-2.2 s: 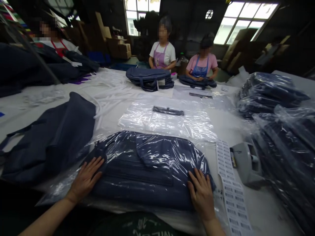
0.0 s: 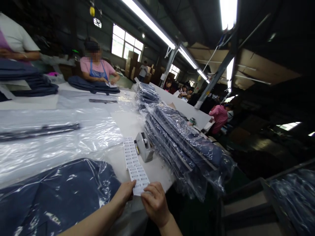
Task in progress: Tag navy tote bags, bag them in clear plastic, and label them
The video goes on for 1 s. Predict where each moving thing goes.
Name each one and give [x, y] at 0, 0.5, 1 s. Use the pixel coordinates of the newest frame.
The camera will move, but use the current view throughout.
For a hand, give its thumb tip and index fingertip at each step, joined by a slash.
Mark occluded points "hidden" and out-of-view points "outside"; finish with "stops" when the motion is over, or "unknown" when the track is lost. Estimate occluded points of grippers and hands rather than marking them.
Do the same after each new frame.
sheet of barcode labels: [134, 167] [119, 173] [119, 173]
small white barcode sticker: hidden [58, 205] outside
left hand: [138, 178]/[138, 187] outside outside
right hand: [145, 195]/[140, 198] [56, 204]/[67, 203] outside

